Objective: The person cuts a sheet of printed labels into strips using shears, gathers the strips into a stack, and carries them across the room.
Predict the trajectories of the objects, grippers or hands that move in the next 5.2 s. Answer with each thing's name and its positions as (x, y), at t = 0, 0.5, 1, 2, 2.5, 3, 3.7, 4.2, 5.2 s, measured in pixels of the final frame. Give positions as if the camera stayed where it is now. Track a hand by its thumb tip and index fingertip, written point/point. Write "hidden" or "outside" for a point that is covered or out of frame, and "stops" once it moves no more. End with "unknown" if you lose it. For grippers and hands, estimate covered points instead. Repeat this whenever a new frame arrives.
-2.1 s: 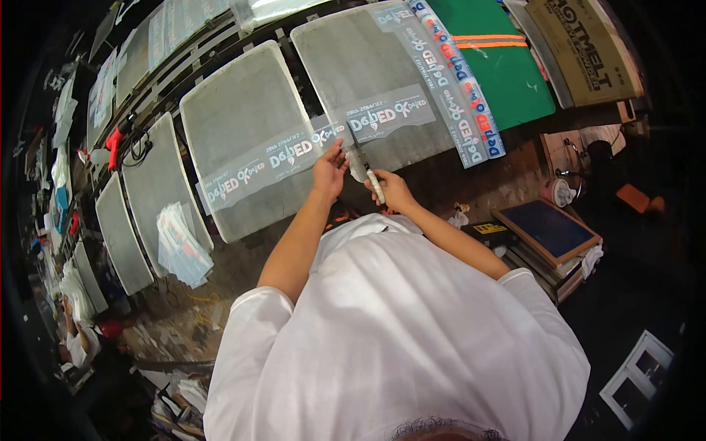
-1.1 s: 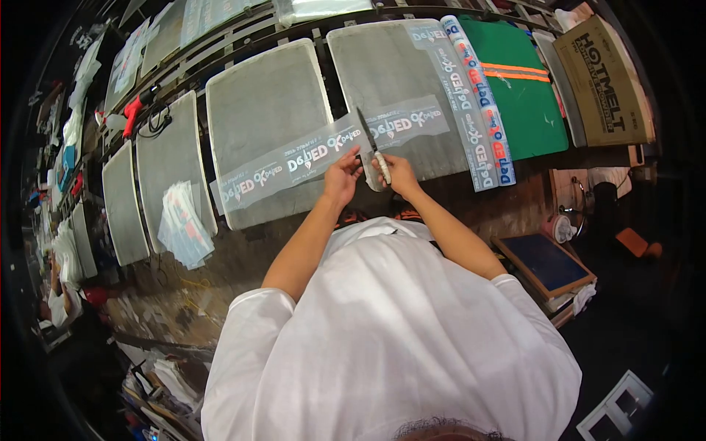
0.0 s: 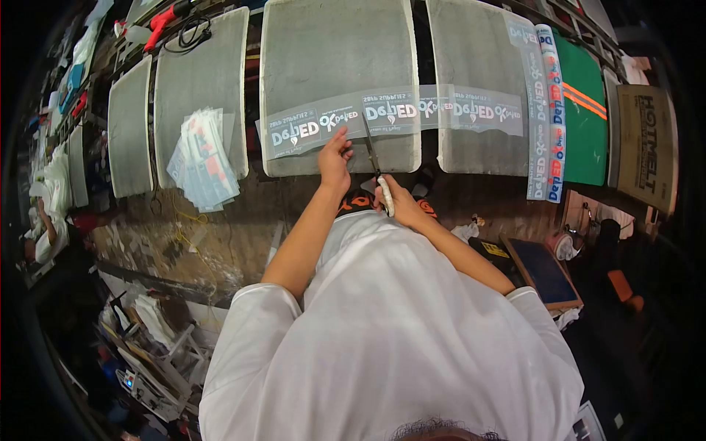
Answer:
metal shears: (377, 171) (372, 165) (371, 156) (417, 58) (439, 56) stops
printed translucent label strip: (317, 126) (312, 126) (311, 127) (333, 121) (411, 112) (424, 110) (483, 107) (481, 111) (219, 216)
left hand: (342, 135)/(345, 126) (342, 137)/(344, 126) (342, 138)/(345, 126) (356, 128)/(363, 120) (433, 121)/(435, 113) (439, 130)/(436, 124) (491, 124)/(489, 117) (498, 149)/(493, 147) (231, 244)/(256, 215)
right hand: (377, 192)/(375, 180) (367, 183)/(370, 174) (363, 172)/(367, 164) (443, 75)/(443, 58) (478, 47)/(477, 43) (552, 133)/(568, 129) (527, 116)/(535, 112) (512, 118)/(524, 116) (221, 197)/(213, 177)

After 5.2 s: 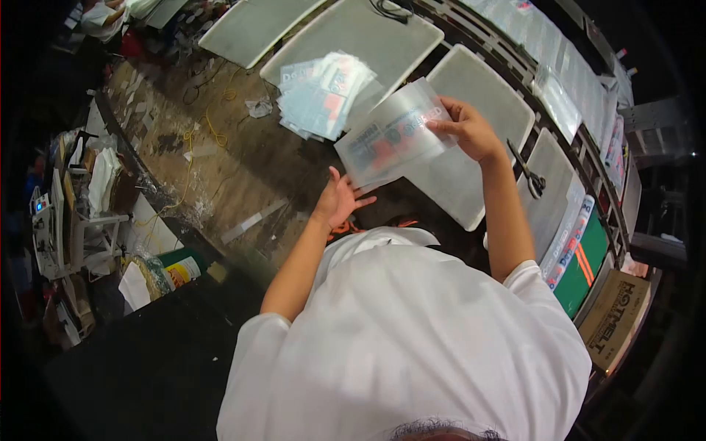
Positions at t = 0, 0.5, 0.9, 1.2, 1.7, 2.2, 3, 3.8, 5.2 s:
printed translucent label strip: (394, 135) (331, 107) (332, 85) hidden hidden hidden hidden hidden hidden
stack of printed label strips: (323, 95) (323, 95) (323, 95) (326, 96) (331, 102) (334, 95) (309, 61) (146, 64) outside
left hand: (333, 165)/(366, 165) (306, 134)/(309, 128) (282, 83)/(269, 78) (295, 61)/(289, 55) (289, 84)/(284, 82) (289, 85)/(295, 92) (271, 64)/(275, 58) (116, 67)/(135, 59) outside
right hand: (429, 126)/(419, 109) (369, 72)/(369, 65) (356, 74)/(367, 75) (337, 134)/(348, 143) (320, 116)/(322, 123) (323, 108)/(327, 111) (298, 51)/(304, 53) (136, 56)/(143, 55) outside

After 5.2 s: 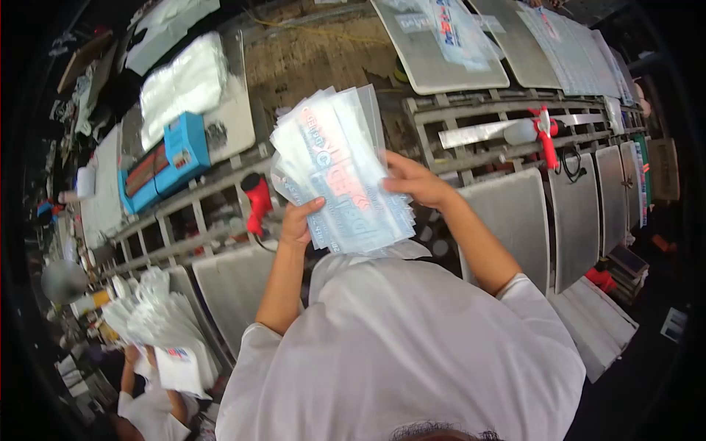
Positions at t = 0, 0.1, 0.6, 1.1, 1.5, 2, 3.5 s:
stack of printed label strips: (342, 171) (327, 137) (269, 15) outside outside outside hidden
left hand: (323, 198)/(320, 172) (301, 155)/(303, 133) (252, 24)/(254, 23) outside outside outside (106, 126)/(109, 127)
right hand: (381, 182)/(365, 152) (405, 134)/(385, 124) (402, 77)/(407, 104) outside/(359, 3) outside outside (157, 10)/(163, 3)

